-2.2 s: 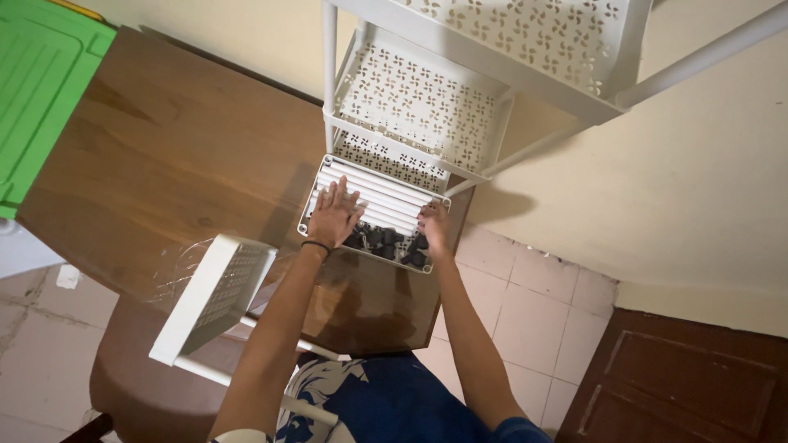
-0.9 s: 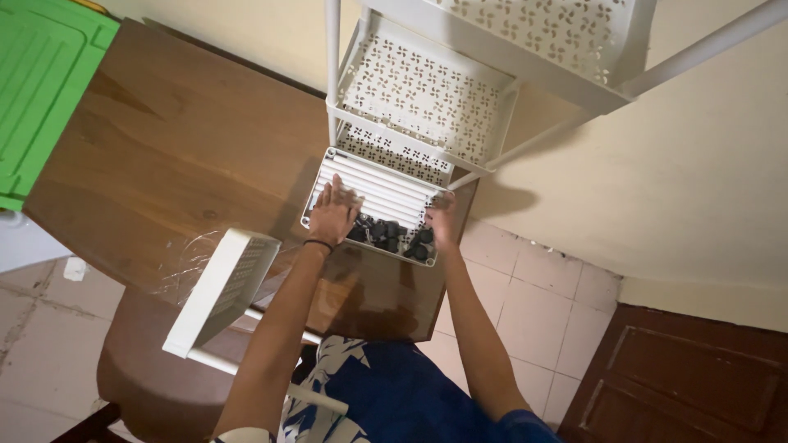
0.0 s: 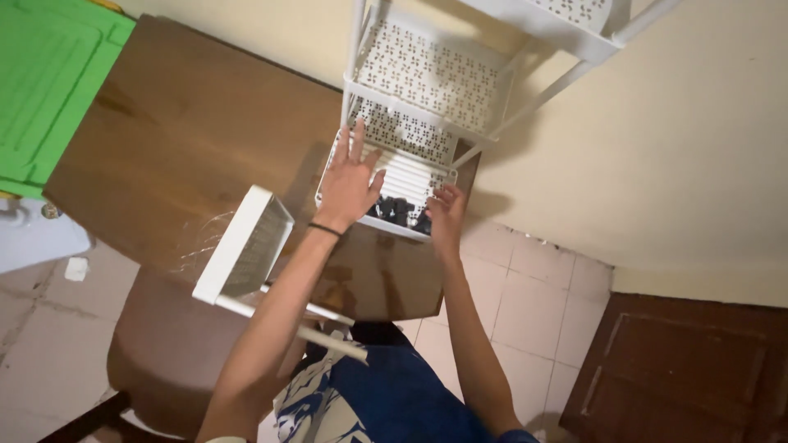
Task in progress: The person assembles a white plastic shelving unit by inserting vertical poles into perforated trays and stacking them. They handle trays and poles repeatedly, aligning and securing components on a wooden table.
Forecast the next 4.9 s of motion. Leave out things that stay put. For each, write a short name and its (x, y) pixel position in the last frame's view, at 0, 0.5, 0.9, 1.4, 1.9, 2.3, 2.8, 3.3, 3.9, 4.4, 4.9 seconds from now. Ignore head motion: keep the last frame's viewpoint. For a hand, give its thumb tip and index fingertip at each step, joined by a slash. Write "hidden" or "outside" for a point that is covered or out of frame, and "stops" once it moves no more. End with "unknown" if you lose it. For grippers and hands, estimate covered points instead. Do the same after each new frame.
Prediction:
white perforated tray: (245, 245) (245, 245) (243, 255) (240, 255) (222, 266) (234, 258) (225, 255) (203, 274) (206, 263) (206, 255) (213, 248)
white plastic pole: (292, 327) (292, 327) (280, 339) (270, 353) (257, 359) (263, 350) (273, 332) (258, 364) (262, 354) (254, 347) (261, 335)
white plastic pole: (309, 306) (309, 306) (287, 320) (279, 324) (268, 330) (276, 326) (319, 273) (260, 341) (270, 333) (274, 326) (276, 321)
left hand: (382, 174)/(379, 150) (248, 249)/(217, 206) (250, 254)/(242, 221) (260, 238)/(259, 209) (252, 239)/(254, 217) (255, 237)/(257, 216) (232, 253)/(230, 229) (235, 267)/(230, 230) (238, 254)/(241, 226) (244, 245)/(244, 219) (243, 247)/(248, 219)
right hand: (431, 199)/(444, 184) (310, 322)/(322, 281) (308, 315)/(316, 322) (313, 314)/(316, 341) (303, 318)/(322, 341) (307, 316)/(327, 337) (311, 317)/(326, 327) (310, 327)/(311, 343) (305, 312)/(306, 333) (302, 305)/(325, 323) (301, 308)/(314, 312)

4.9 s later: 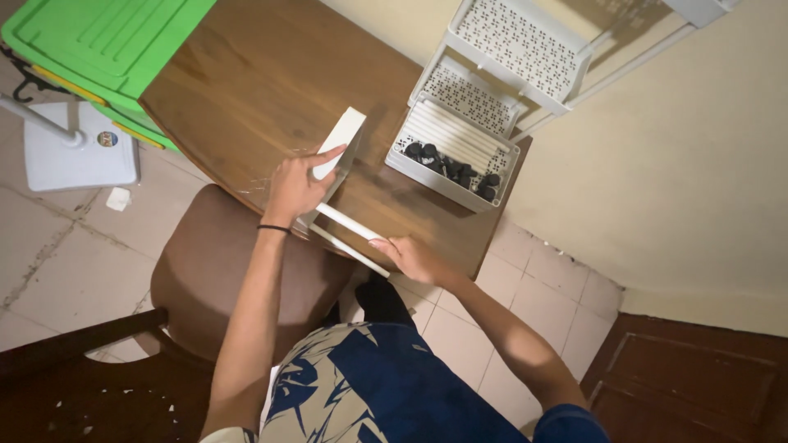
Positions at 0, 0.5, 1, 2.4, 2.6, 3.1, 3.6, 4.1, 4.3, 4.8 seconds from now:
right hand: (375, 242)/(380, 252) (378, 244)/(365, 257) (380, 246)/(398, 267) (394, 244)/(411, 273) (394, 250)/(403, 268) (408, 249)/(407, 272) (384, 244)/(398, 272) (382, 249)/(399, 257) (383, 246)/(395, 263) (380, 248)/(394, 268)

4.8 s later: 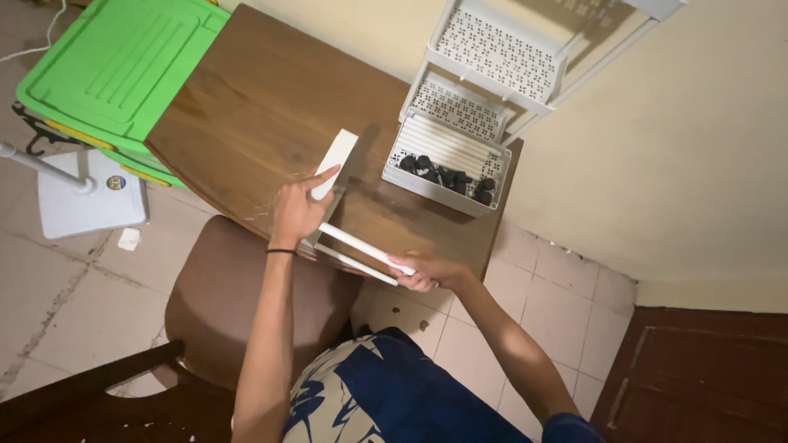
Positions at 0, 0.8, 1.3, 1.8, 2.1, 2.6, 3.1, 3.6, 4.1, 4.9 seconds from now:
white plastic pole: (373, 251) (414, 214) (422, 232) (437, 235) (461, 229) (457, 172) (454, 170) (444, 181) (450, 177) hidden
left hand: (332, 189)/(337, 165) (336, 187)/(337, 162) (391, 207)/(386, 178) (386, 213)/(376, 210) (412, 219)/(408, 205) (421, 214)/(425, 197) (448, 188)/(451, 172) (448, 183)/(444, 165) (454, 180)/(446, 161) (403, 253)/(408, 242)
right hand: (388, 257)/(404, 276) (432, 250)/(434, 245) (447, 261)/(445, 257) (493, 260)/(492, 255) (519, 250)/(516, 245) (514, 195)/(511, 196) (495, 176)/(489, 176) (498, 176)/(496, 171) (491, 167)/(494, 168) (448, 222)/(454, 211)

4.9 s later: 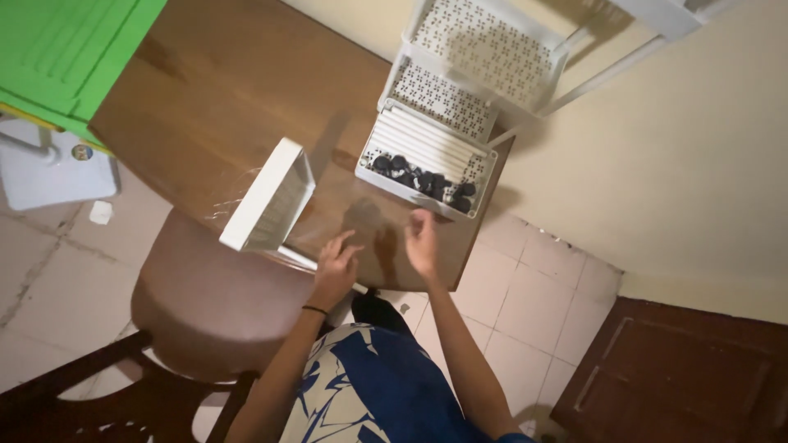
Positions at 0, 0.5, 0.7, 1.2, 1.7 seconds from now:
white perforated tray: (270, 198) (270, 198) (270, 198) (225, 172) (256, 184)
white plastic pole: (320, 268) (302, 273) (298, 271) (284, 276) (280, 294)
left hand: (354, 260)/(360, 248) (269, 290)/(256, 265) (263, 274)/(235, 246) (236, 226)/(217, 206) (264, 227)/(251, 199)
right hand: (408, 226)/(415, 214) (336, 297)/(341, 277) (333, 287)/(332, 270) (325, 283)/(322, 272) (327, 299)/(334, 292)

